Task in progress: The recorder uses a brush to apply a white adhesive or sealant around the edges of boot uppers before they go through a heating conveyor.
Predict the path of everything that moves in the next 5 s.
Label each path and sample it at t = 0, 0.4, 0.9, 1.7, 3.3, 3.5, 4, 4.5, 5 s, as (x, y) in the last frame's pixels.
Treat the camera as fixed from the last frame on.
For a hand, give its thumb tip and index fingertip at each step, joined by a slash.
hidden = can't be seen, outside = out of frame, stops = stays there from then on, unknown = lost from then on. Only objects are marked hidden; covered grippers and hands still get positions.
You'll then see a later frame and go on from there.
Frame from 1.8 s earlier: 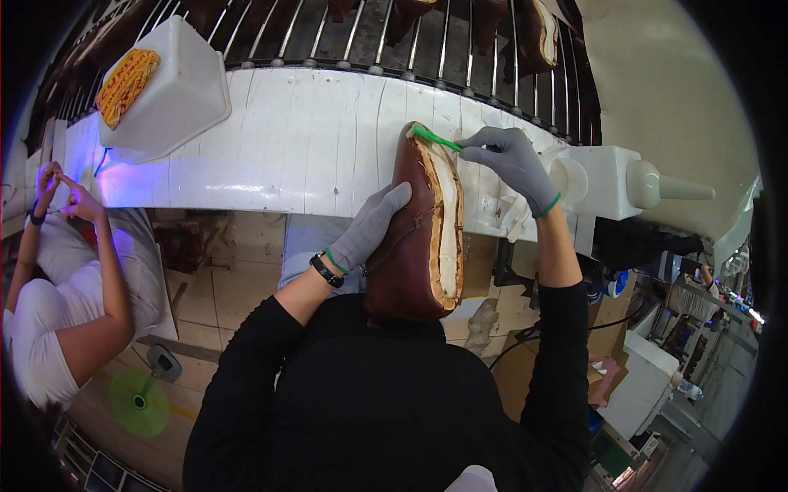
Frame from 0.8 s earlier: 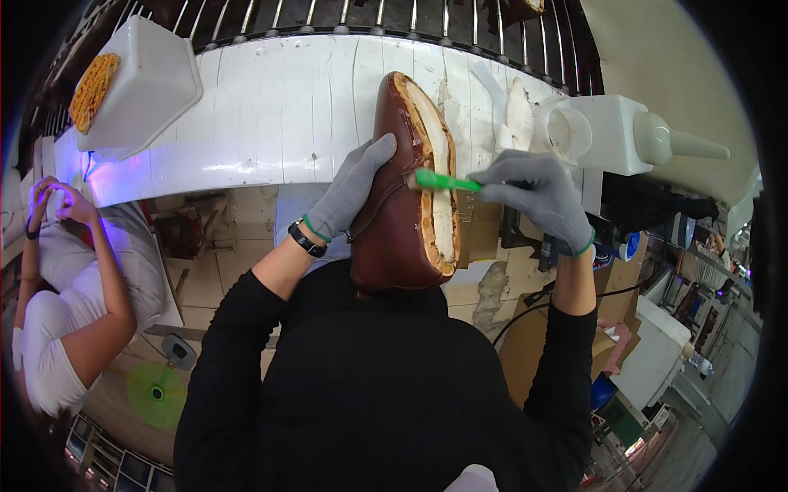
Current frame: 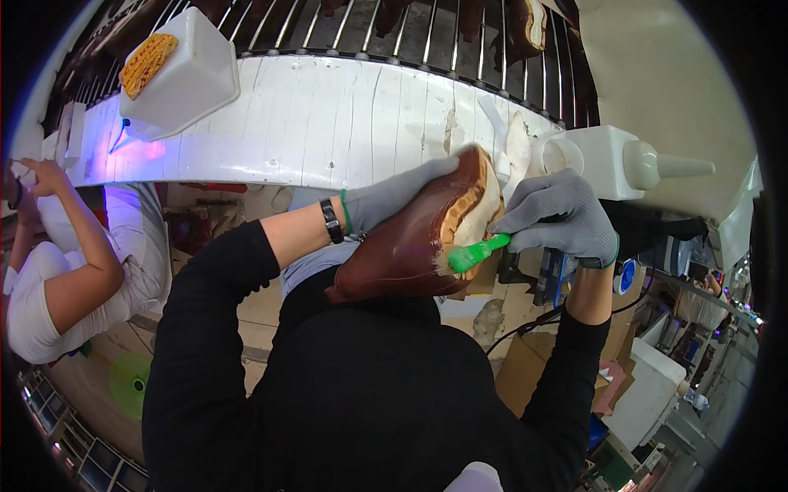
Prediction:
green brush: (478, 252) (475, 226) (475, 212) (465, 192) (419, 84) (336, 46) (332, 57) (335, 64) (336, 67)
brown leather boot upper: (425, 234) (422, 249) (419, 235) (382, 188) (167, 52) hidden (109, 12) (147, 23) (152, 8)
left hand: (453, 166)/(472, 188) (483, 270)/(497, 227) (497, 272)/(511, 229) (421, 177)/(435, 151) (200, 110)/(168, 97) (64, 103)/(57, 99) (110, 25)/(101, 34) (147, 56)/(143, 66) (145, 46)/(129, 42)
right hand: (510, 252)/(497, 224) (505, 229)/(492, 202) (511, 221)/(503, 195) (508, 194)/(497, 166) (422, 94)/(401, 91) (335, 66)/(329, 80) (334, 74)/(333, 87) (336, 82)/(335, 91) (337, 85)/(339, 92)

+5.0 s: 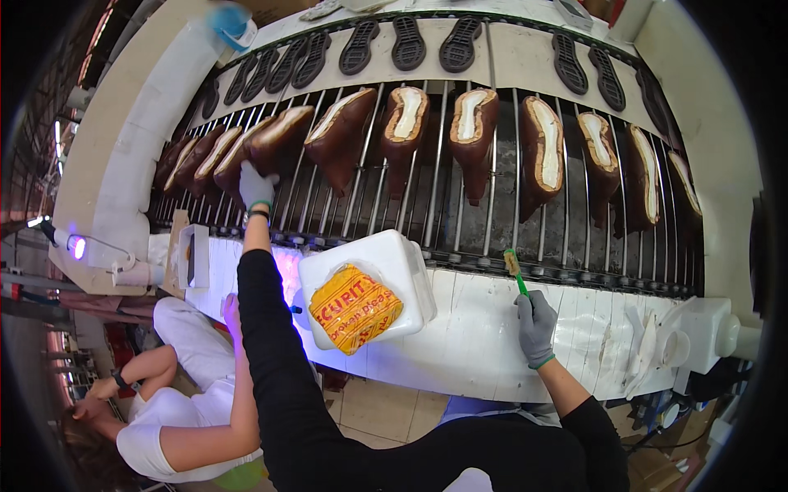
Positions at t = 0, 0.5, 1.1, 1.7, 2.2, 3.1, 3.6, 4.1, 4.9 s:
green brush: (517, 274) (511, 272) (497, 265) (663, 342) (664, 345) (633, 384) (585, 411) (621, 351) (595, 396)
brown leather boot upper: (278, 139) (383, 383) stops
brown leather boot upper: (404, 129) (404, 129) (370, 123) (549, 352) (555, 349) (558, 405) (562, 409) stops
left hand: (275, 178)/(253, 169) (322, 139)/(297, 139) (378, 99)/(357, 78) (521, 381)/(519, 359) (572, 343)/(543, 301) (558, 416)/(558, 401) (563, 413)/(560, 401) (566, 408)/(561, 396) (569, 410)/(563, 397)
right hand: (520, 299)/(520, 304) (515, 296)/(516, 300) (502, 290)/(502, 289) (653, 368)/(652, 354) (663, 360)/(666, 361) (633, 408)/(634, 396) (591, 427)/(598, 415) (619, 377)/(622, 365) (602, 415)/(603, 404)

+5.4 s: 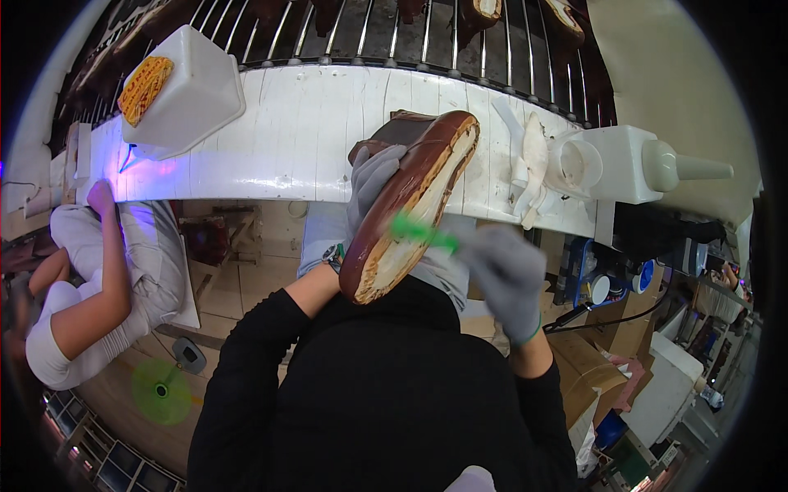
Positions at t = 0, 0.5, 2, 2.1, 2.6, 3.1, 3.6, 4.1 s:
green brush: (425, 234) (429, 254) (512, 108) (550, 82) (527, 138) (569, 175) (579, 180) (499, 181)
brown leather boot upper: (406, 203) (407, 195) (459, 113) (461, 114) (459, 98) (404, 177) (419, 212) (448, 193)
left hand: (429, 214)/(396, 160) (429, 209)/(404, 151) (420, 167)/(460, 129) (422, 166)/(461, 128) (427, 136)/(460, 99) (383, 120)/(428, 139) (402, 159)/(424, 173) (430, 130)/(454, 143)
right hand: (459, 252)/(458, 229) (463, 272)/(460, 252) (552, 149)/(558, 122) (564, 135)/(570, 112) (576, 173)/(570, 155) (572, 196)/(577, 199) (581, 195)/(565, 185) (527, 208)/(525, 187)

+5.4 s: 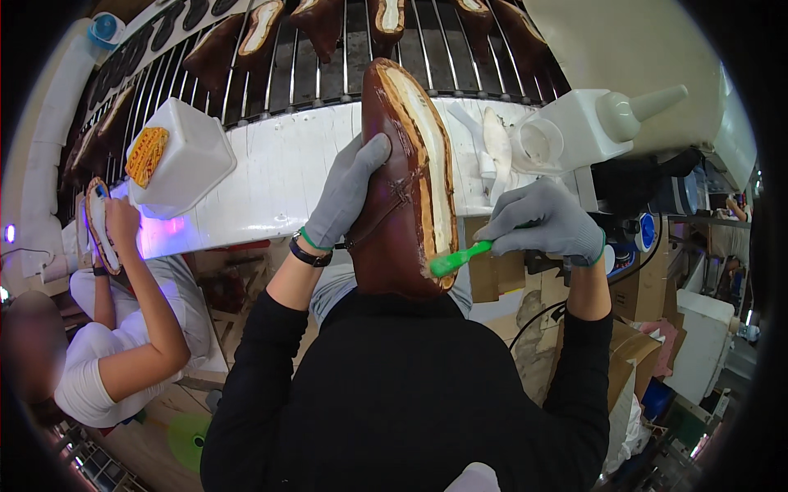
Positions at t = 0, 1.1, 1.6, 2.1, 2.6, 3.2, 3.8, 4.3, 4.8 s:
green brush: (459, 258) (466, 250) (451, 221) (430, 203) (396, 178) (513, 162) (483, 145) (442, 65) (323, 97)
brown leather boot upper: (404, 182) (420, 238) (418, 257) (409, 251) (386, 221) (340, 170) (312, 148) (246, 149) (92, 72)
left hand: (381, 136)/(400, 134) (433, 170)/(453, 185) (466, 268)/(477, 238) (465, 252)/(477, 218) (418, 237)/(439, 199) (338, 142)/(325, 141) (306, 205)/(278, 161) (209, 174)/(217, 189) (88, 82)/(93, 93)
right hand: (497, 247)/(491, 233) (496, 241)/(484, 225) (481, 214)/(465, 197) (471, 196)/(458, 181) (451, 175)/(435, 157) (535, 179)/(527, 175) (499, 161)/(491, 160) (424, 82)/(411, 92) (320, 114)/(323, 129)

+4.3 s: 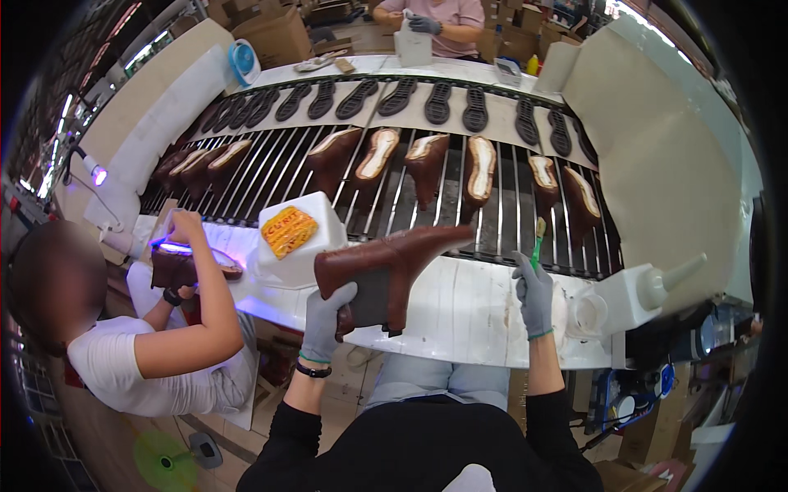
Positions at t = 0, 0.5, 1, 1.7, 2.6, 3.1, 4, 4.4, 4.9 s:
green brush: (537, 246) (437, 243) (441, 251) (436, 251) (466, 238) (600, 316) (594, 330) (548, 324) (501, 339)
brown leather boot upper: (384, 273) (255, 111) (287, 156) (287, 156) hidden hidden hidden hidden hidden
brown leather boot upper: (374, 162) (374, 162) (374, 162) (370, 161) (355, 165) (461, 298) (421, 295) (457, 336) (475, 344)
left hand: (349, 279)/(350, 294) (247, 117)/(244, 130) (275, 194)/(265, 196) (375, 195)/(369, 153) (352, 146)/(331, 116) (486, 351)/(496, 333) (451, 309)/(431, 284) (459, 352)/(463, 330) (474, 353)/(482, 328)
right hand: (522, 258)/(509, 263) (432, 257)/(429, 270) (434, 264)/(431, 274) (429, 264)/(426, 273) (460, 253)/(456, 250) (597, 336)/(598, 327) (599, 339)/(589, 338) (554, 345)/(553, 329) (515, 358)/(515, 345)

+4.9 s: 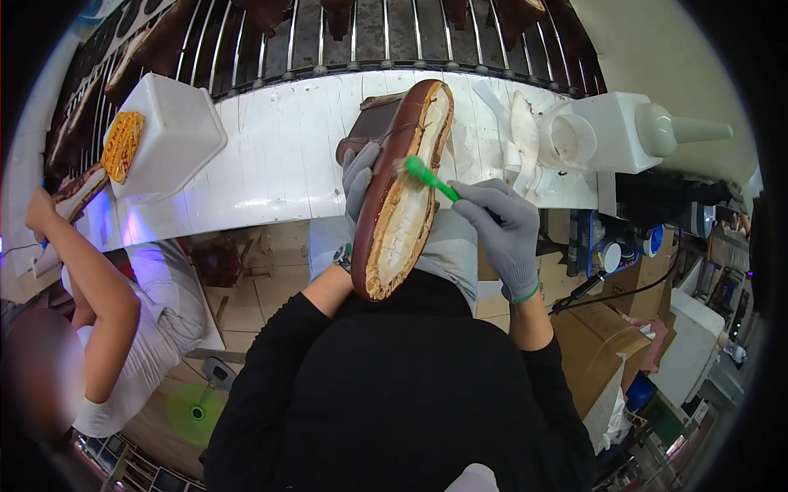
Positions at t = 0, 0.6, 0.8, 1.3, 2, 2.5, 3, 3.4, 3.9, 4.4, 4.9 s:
green brush: (432, 180) (466, 93) (458, 114) (425, 223) (450, 222) (467, 135) (586, 128) (556, 150) (549, 144) (479, 125) (484, 107)
brown leather boot upper: (399, 188) (410, 187) (405, 189) (404, 194) (425, 190) (440, 122) (392, 108) (400, 188) (430, 200) (444, 199) (444, 213)
left hand: (398, 203)/(403, 164) (419, 192)/(385, 175) (419, 190)/(384, 174) (425, 199)/(393, 153) (414, 255)/(452, 161) (398, 167)/(444, 122) (380, 153)/(392, 98) (361, 148)/(412, 157) (402, 151)/(426, 159) (425, 154)/(436, 143) (438, 172)/(442, 150)
right hand: (459, 207)/(455, 187) (486, 122)/(485, 112) (481, 145)/(477, 136) (461, 245)/(453, 221) (496, 237)/(500, 211) (535, 143)/(518, 117) (590, 162)/(593, 146) (564, 170)/(568, 167) (556, 180)/(542, 175) (517, 160)/(512, 147) (522, 133)/(515, 121)

